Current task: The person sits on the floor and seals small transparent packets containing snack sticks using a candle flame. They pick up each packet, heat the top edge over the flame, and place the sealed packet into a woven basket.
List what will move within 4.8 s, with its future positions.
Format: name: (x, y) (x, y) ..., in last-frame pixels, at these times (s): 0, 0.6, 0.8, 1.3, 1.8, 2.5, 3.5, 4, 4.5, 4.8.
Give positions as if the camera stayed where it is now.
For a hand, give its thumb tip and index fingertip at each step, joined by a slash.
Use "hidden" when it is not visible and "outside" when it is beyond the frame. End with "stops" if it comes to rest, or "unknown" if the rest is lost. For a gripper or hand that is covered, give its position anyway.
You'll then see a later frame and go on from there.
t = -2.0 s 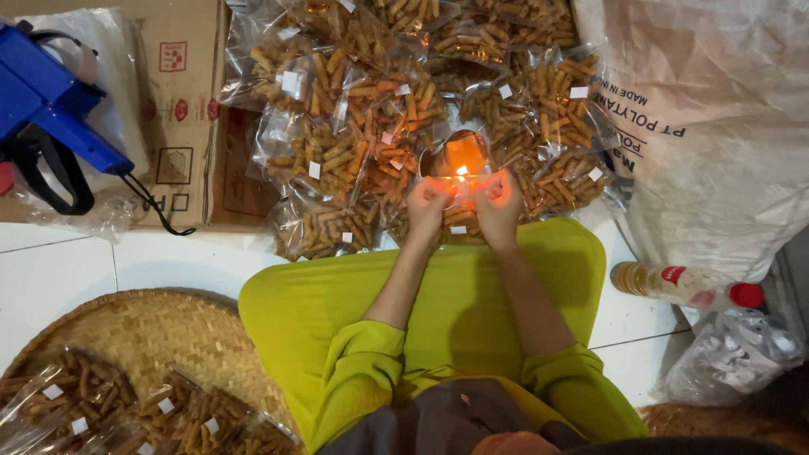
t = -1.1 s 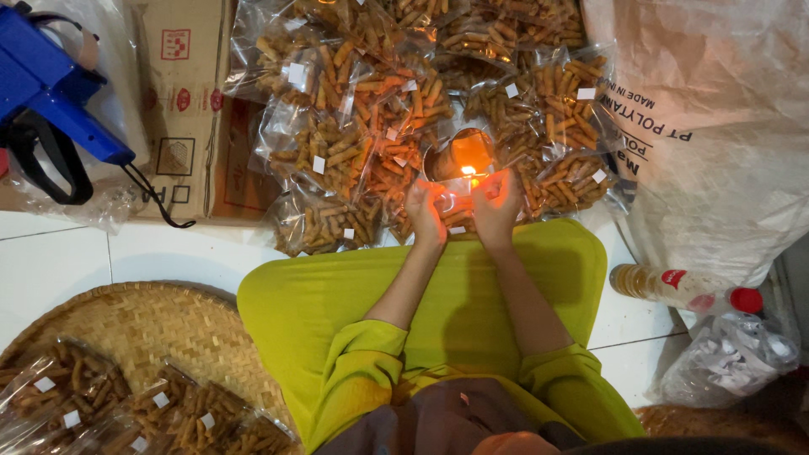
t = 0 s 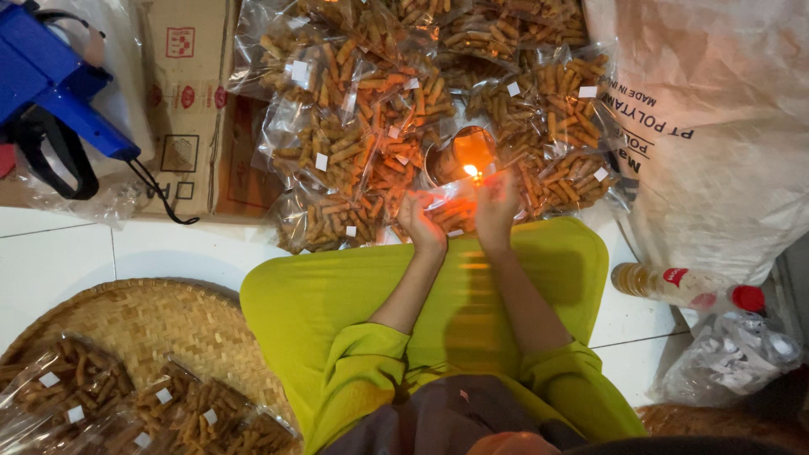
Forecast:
clear packet of snack sticks: (456, 216) (469, 221) (471, 221) (309, 31) (259, 60) stops
clear packet of snack sticks: (77, 377) (77, 377) (77, 377) (77, 377) (77, 377) (14, 385) (412, 307) (439, 278) (435, 286) (443, 290)
left hand: (426, 196)/(423, 203) (446, 205)/(447, 211) (447, 210)/(448, 213) (202, 3)/(186, 2) (204, 283)/(155, 288) (1, 387)/outside (419, 309)/(432, 302) (443, 284)/(429, 214) (430, 255)/(432, 235) (435, 259)/(439, 243)
right hand: (484, 183)/(488, 180) (494, 219)/(484, 198) (484, 228)/(471, 206) (497, 200)/(496, 185) (474, 216)/(466, 208) (434, 260)/(429, 248) (411, 292)/(407, 238) (440, 283)/(436, 236) (459, 283)/(457, 230) (472, 263)/(475, 236)

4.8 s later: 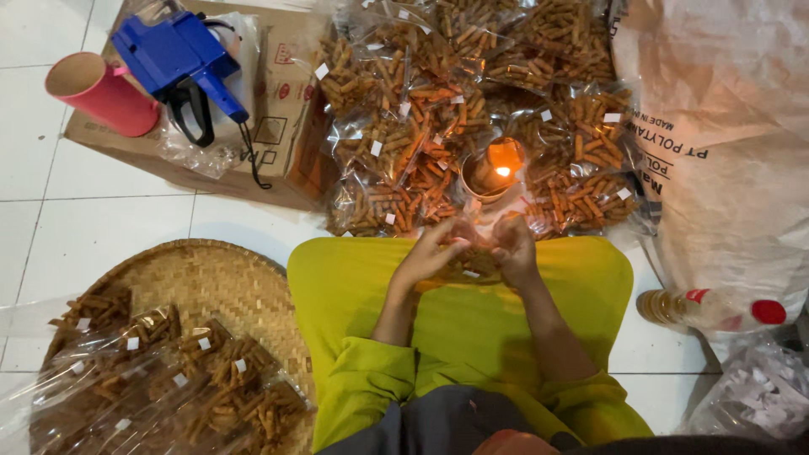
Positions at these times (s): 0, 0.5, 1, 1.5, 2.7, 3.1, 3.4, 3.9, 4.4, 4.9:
clear packet of snack sticks: (471, 262) (472, 261) (472, 266) (479, 253) (492, 217) (493, 217) (497, 217) (505, 213) stops
left hand: (467, 245)/(471, 233) (456, 225)/(465, 232) (448, 225)/(457, 225) (461, 214)/(452, 224) (483, 201)/(474, 204) (482, 203)/(476, 202) (489, 198)/(481, 197) (495, 198)/(487, 198) stops
right hand: (498, 252)/(504, 236) (520, 227)/(515, 238) (506, 227)/(508, 211) (489, 216)/(496, 228) (506, 200)/(507, 200) (509, 202)/(511, 207) (518, 206)/(520, 211) (528, 204)/(528, 208) (535, 205)/(540, 212) (541, 214)/(545, 218)

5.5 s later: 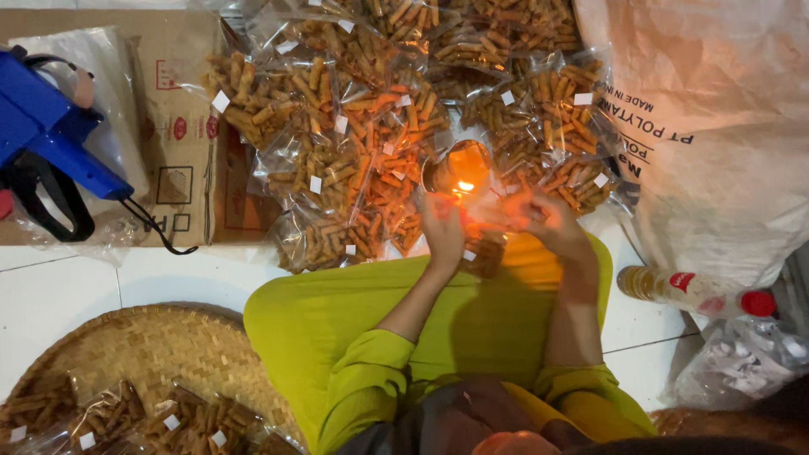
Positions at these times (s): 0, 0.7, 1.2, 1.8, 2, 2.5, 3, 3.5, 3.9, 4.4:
clear packet of snack sticks: (482, 245) (460, 238) (457, 234) (454, 232) (454, 234) (460, 243) (462, 249) (294, 62) (268, 52) (268, 52)
left hand: (454, 206)/(450, 205) (444, 203)/(439, 206) (437, 196)/(432, 199) (426, 199)/(420, 196) (421, 197)/(420, 197) (435, 203)/(432, 197) (436, 216)/(437, 209) (154, 44)/(149, 37) (118, 391)/(104, 393) (130, 446)/(121, 453)
right hand: (512, 222)/(520, 220) (485, 203)/(489, 204) (483, 200)/(486, 196) (478, 202)/(484, 197) (476, 203)/(482, 199) (492, 220)/(485, 209) (480, 253)/(472, 235) (494, 240)/(492, 229) (447, 281)/(437, 279) (425, 301)/(420, 295)

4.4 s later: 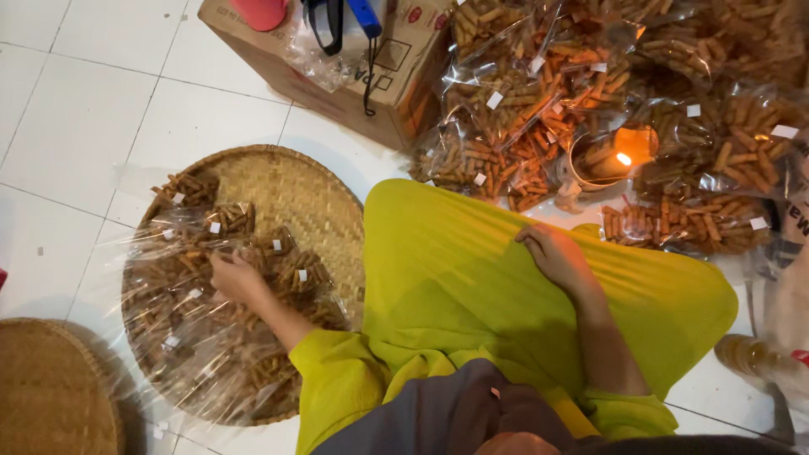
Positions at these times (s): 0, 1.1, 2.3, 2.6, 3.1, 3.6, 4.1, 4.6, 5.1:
clear packet of snack sticks: (273, 249) (548, 227) (552, 246) (552, 245) (572, 225) (574, 220) (577, 218) (588, 223) (597, 223)
left hand: (251, 254)/(244, 255) (560, 210)/(565, 177) (544, 205)/(542, 210) (561, 194)/(541, 199) (591, 176)/(588, 181) (584, 178)/(576, 178) (583, 173)/(574, 172) (591, 177)/(582, 173) (591, 179)/(583, 174)
right hand: (526, 242)/(523, 237) (578, 228)/(577, 206) (580, 215)/(584, 215) (590, 207)/(584, 212) (619, 181)/(611, 195) (617, 184)/(614, 185) (613, 176)/(612, 176) (622, 184)/(623, 184) (636, 192)/(636, 195)

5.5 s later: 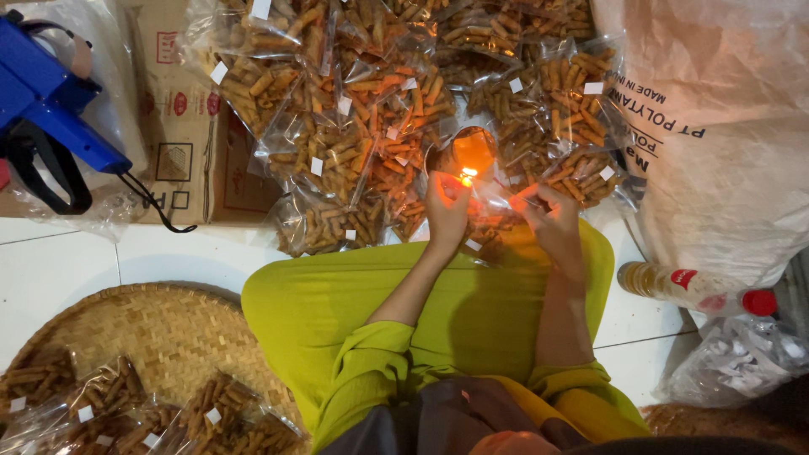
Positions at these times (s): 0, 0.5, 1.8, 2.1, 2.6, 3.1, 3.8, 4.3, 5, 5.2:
clear packet of snack sticks: (488, 234) (489, 235) (466, 211) (463, 211) (462, 214) (476, 215) (472, 230) (307, 225) (315, 226) (315, 226)
left hand: (467, 186)/(457, 185) (462, 193)/(457, 189) (445, 189)/(442, 194) (438, 188)/(441, 195) (435, 194)/(438, 202) (446, 202)/(451, 206) (446, 208)/(447, 219) (274, 235)/(239, 231) (136, 434)/outside (138, 438)/outside
right hand: (516, 203)/(517, 207) (520, 211)/(520, 211) (488, 189)/(499, 188) (487, 190)/(496, 186) (484, 192)/(491, 189) (506, 204)/(500, 188) (493, 238)/(492, 208) (469, 258)/(460, 240) (448, 282)/(440, 263) (446, 280)/(438, 263)

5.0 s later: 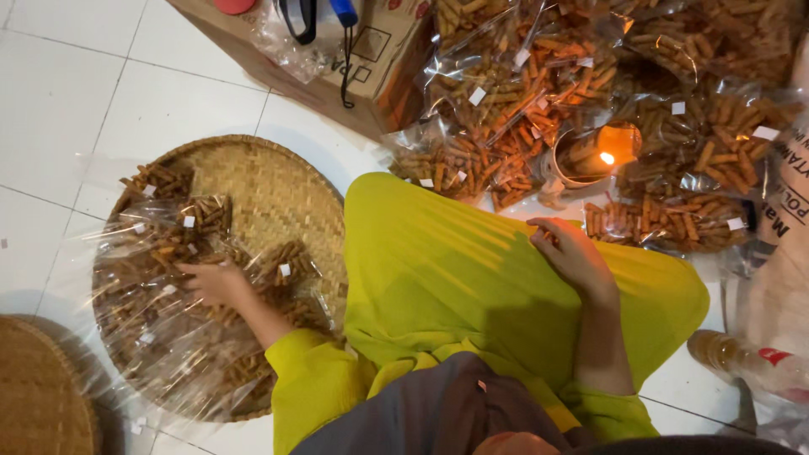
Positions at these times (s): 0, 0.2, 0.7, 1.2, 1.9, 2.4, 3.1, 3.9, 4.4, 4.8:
clear packet of snack sticks: (282, 269) (282, 269) (323, 269) (513, 239) (534, 230) (537, 234) (541, 235) (560, 216) (557, 210) (556, 210)
left hand: (219, 267)/(189, 277) (219, 270)/(197, 278) (305, 254)/(299, 250) (527, 256)/(537, 216) (542, 235)/(555, 185) (538, 188)/(545, 198) (536, 199)/(547, 191) (588, 170)/(588, 176) (571, 170)/(567, 167) (568, 169)/(559, 166)
right hand: (532, 241)/(530, 225) (531, 238)/(529, 223) (512, 240)/(524, 199) (494, 249)/(512, 214) (543, 228)/(541, 208) (597, 210)/(584, 212) (568, 213)/(571, 209) (612, 173)/(604, 184) (604, 174)/(599, 176) (600, 170)/(597, 174)

